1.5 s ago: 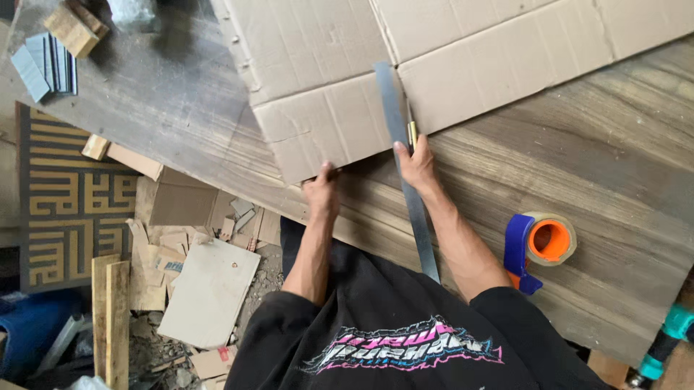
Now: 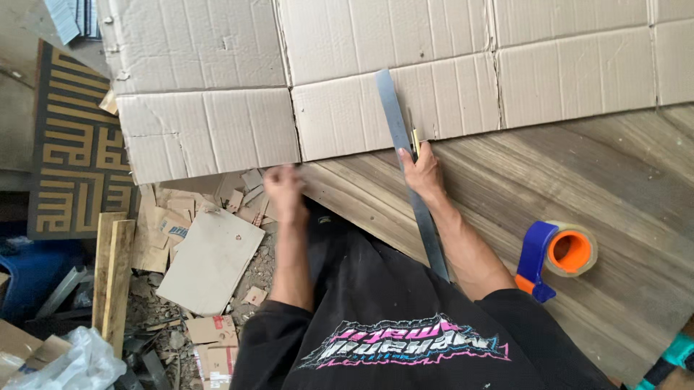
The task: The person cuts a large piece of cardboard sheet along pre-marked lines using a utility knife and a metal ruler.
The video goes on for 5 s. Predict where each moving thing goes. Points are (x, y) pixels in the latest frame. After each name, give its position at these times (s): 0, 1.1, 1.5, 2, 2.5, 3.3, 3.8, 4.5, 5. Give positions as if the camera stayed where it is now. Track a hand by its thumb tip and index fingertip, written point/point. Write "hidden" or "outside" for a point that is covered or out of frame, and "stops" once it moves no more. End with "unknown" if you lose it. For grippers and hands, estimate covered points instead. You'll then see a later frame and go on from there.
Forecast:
large flattened cardboard sheet: (369, 70) (345, 57) stops
long metal ruler: (413, 182) (419, 208) (410, 205) (394, 188) (399, 207) (403, 207) (402, 202) stops
yellow utility knife: (415, 139) (426, 166) (421, 169) (403, 189) (430, 139) (425, 135) stops
left hand: (291, 163)/(285, 168) (412, 166)/(395, 129) (409, 167)/(393, 121) (403, 168)/(389, 122) (399, 160)/(390, 127) stops
right hand: (403, 149)/(416, 154) (409, 181)/(424, 183) (401, 180)/(417, 184) (384, 202)/(405, 199) (401, 157)/(420, 160) (404, 155)/(421, 154) stops

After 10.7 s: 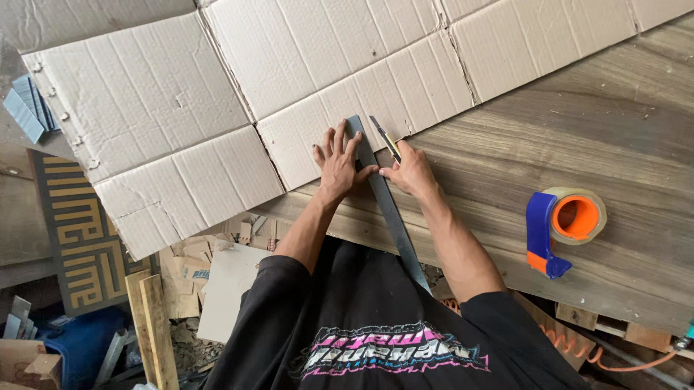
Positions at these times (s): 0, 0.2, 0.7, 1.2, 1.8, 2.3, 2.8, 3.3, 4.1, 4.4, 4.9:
long metal ruler: (388, 208) (388, 208) (390, 209) (391, 210) (390, 211) (392, 212) (391, 207) (390, 207) (388, 218) (394, 233) (488, 290)
yellow utility knife: (388, 142) (388, 142) (372, 140) (371, 138) (371, 138) (391, 105) (402, 94) (400, 94) (383, 136) (377, 156) (369, 149)
left hand: (379, 170)/(359, 135) (379, 170)/(359, 135) (372, 172)/(360, 135) (371, 174)/(361, 136) (371, 174)/(362, 136) (379, 171)/(362, 135) (379, 171)/(362, 134) (382, 170)/(363, 136) (371, 171)/(354, 143) (357, 168)/(339, 146) (302, 152)/(275, 152)
right hand: (383, 171)/(393, 160) (384, 171)/(394, 160) (374, 156)/(382, 151) (372, 163)/(381, 151) (372, 164)/(382, 153) (394, 113)/(406, 114) (382, 101)/(394, 102) (374, 106)/(403, 111) (363, 163)/(375, 164) (366, 175)/(379, 179) (362, 174)/(377, 171)

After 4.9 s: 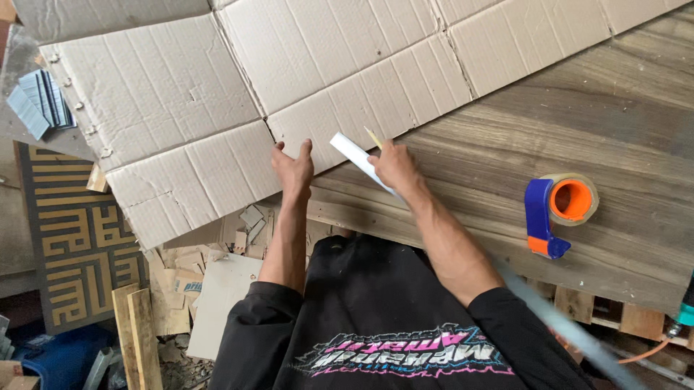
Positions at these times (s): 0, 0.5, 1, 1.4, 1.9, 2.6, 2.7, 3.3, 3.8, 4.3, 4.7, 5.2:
large flattened cardboard sheet: (317, 76) (327, 66) (341, 60) (370, 83) stops
long metal ruler: (493, 269) (507, 174) (521, 114) (518, 94) (449, 101) (392, 120) (384, 123) (372, 131) (370, 133) (370, 133) (372, 130) (378, 127)
yellow utility knife: (375, 140) (361, 108) (360, 106) (363, 107) (310, 158) (301, 173) (300, 175) (295, 176) stops
left hand: (312, 141)/(284, 144) (312, 138)/(303, 147) (321, 131)/(294, 143) (362, 131)/(341, 146) (306, 183)/(291, 195) (274, 202)/(246, 207) (277, 200)/(233, 203) stops
right hand: (368, 164)/(382, 161) (365, 129)/(383, 118) (370, 129)/(388, 110) (376, 128)/(390, 109) (324, 170)/(331, 150) (307, 189)/(314, 171) (300, 188)/(313, 171) (299, 193)/(305, 176) stops

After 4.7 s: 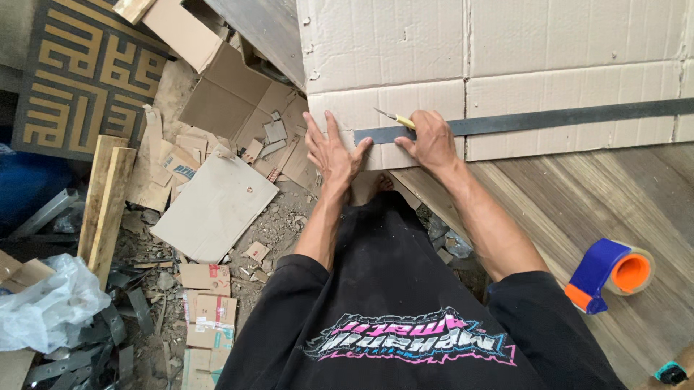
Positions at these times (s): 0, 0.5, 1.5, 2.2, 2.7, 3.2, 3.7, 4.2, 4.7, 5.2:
long metal ruler: (524, 120) (532, 120) (529, 122) (613, 117) (623, 116) (642, 110) (650, 108) stops
yellow utility knife: (402, 120) (401, 121) (400, 118) (524, 116) (615, 124) (601, 124) (613, 119) (614, 120) (613, 116) (613, 112)
left hand: (373, 141)/(328, 111) (371, 141)/(328, 113) (368, 140)/(343, 124) (455, 136)/(462, 129) (537, 139)/(544, 129) (543, 131)/(546, 127) stops
right hand: (397, 142)/(413, 128) (396, 142)/(412, 128) (398, 144)/(412, 127) (513, 124)/(526, 129) (604, 133)/(618, 114) (595, 127)/(603, 114) (607, 122)/(621, 106) (607, 122)/(625, 104) (607, 121)/(619, 104) (605, 121)/(616, 105)

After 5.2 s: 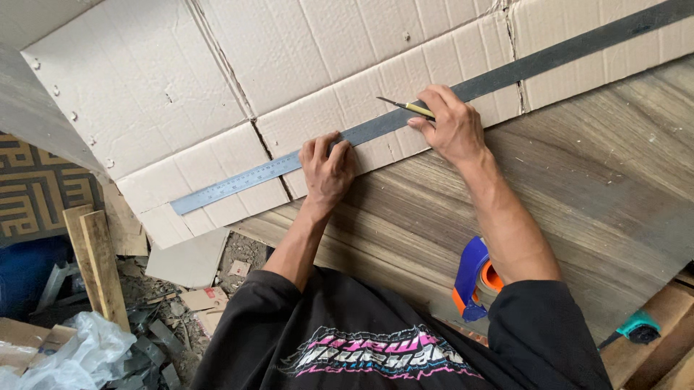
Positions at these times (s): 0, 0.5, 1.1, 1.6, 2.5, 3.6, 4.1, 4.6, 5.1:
long metal ruler: (453, 94) (455, 94) (385, 130) (304, 157) (271, 170) (267, 172) (271, 169) (281, 167) (317, 154)
yellow utility knife: (415, 109) (412, 109) (300, 158) (192, 203) (200, 199) (198, 204) (195, 205) (196, 202) (202, 186)
left hand: (347, 147)/(347, 146) (347, 149)/(347, 148) (305, 162)/(304, 155) (176, 214)/(127, 213) (169, 220)/(134, 208) (162, 220)/(130, 210) (166, 218)/(135, 208) (169, 218)/(119, 209) (216, 224)/(208, 207)
right hand: (408, 123)/(419, 99) (411, 124)/(416, 105) (293, 167)/(300, 146) (199, 212)/(188, 193) (200, 206)/(196, 197) (198, 208)/(194, 197) (194, 208)/(192, 200) (193, 206)/(195, 199) (209, 197)/(201, 191)

